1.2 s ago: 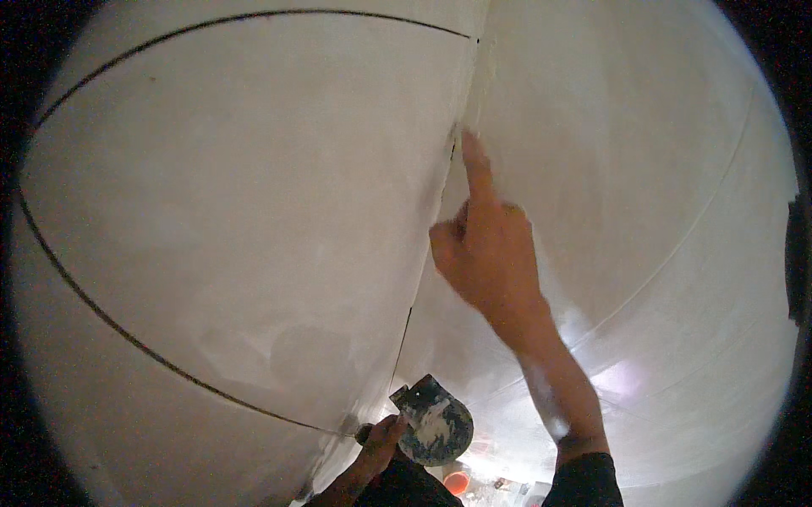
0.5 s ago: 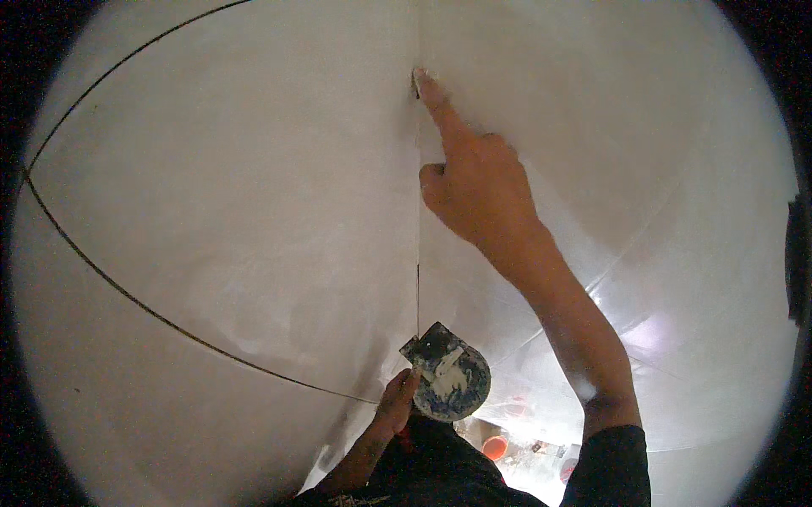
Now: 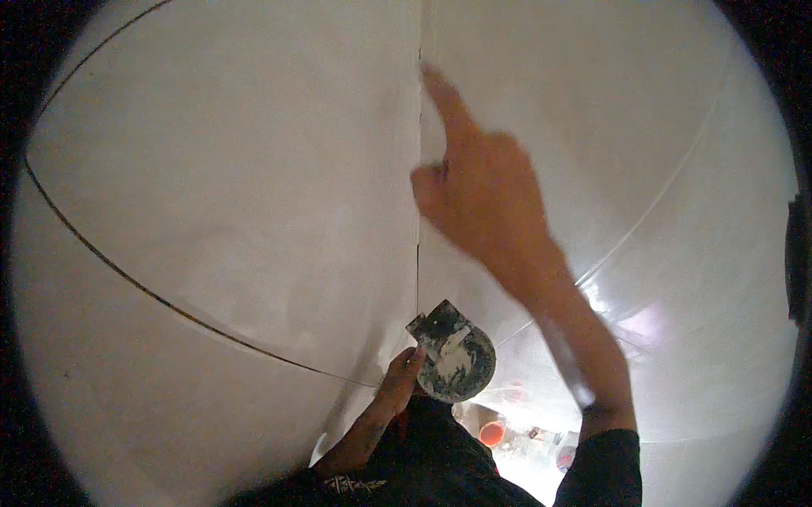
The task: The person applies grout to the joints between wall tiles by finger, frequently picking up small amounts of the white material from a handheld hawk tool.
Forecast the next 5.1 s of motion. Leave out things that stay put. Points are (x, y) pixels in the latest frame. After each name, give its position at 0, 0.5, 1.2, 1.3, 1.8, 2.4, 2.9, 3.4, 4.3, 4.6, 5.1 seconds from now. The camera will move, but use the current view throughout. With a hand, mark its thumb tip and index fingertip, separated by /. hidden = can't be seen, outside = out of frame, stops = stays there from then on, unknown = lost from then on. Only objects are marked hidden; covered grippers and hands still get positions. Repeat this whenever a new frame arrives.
dark grout-smeared hawk trowel with putty knife: (452, 354) (456, 352) (463, 348) (461, 347) (468, 360) (467, 359) (472, 361) (474, 333) (489, 337) (497, 341) (499, 335)
left hand: (415, 352)/(422, 355) (422, 348)/(431, 352) (433, 349)/(443, 352) (433, 348)/(443, 352) (436, 359)/(441, 362) (439, 358)/(445, 366) (446, 357)/(452, 368) (438, 329)/(449, 331) (456, 343)/(460, 346) (464, 347)/(470, 354) (467, 335)/(476, 345)
right hand: (442, 176)/(435, 84) (478, 312)/(479, 265) (445, 405)/(463, 370) (448, 409)/(460, 374) (484, 152)/(510, 63) (491, 139)/(497, 45) (483, 146)/(486, 56) (505, 376)/(515, 338) (543, 184)/(565, 94) (512, 99)/(527, 14) (526, 128)/(534, 41)

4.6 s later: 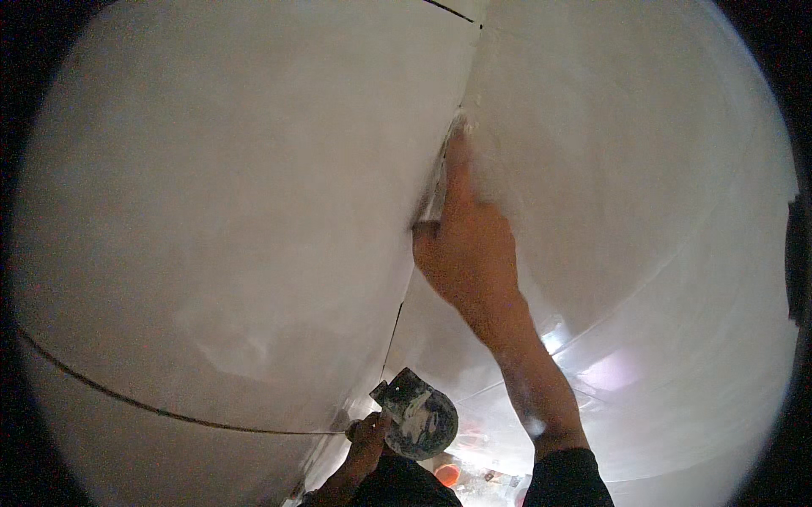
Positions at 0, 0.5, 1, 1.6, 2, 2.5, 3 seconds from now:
dark grout-smeared hawk trowel with putty knife: (417, 414) (416, 412) (415, 415) (407, 416) (404, 371) (409, 349) (430, 367)
left hand: (384, 417)/(391, 423) (384, 410)/(395, 418) (389, 419)/(385, 421) (372, 418)/(383, 425) (372, 371)/(381, 375) (381, 352)/(388, 358) (400, 374)/(405, 380)
right hand: (431, 221)/(465, 128) (441, 250)/(466, 159) (440, 212)/(457, 114) (425, 261)/(439, 169) (446, 379)/(451, 349) (414, 386)/(427, 354) (481, 261)/(492, 200)

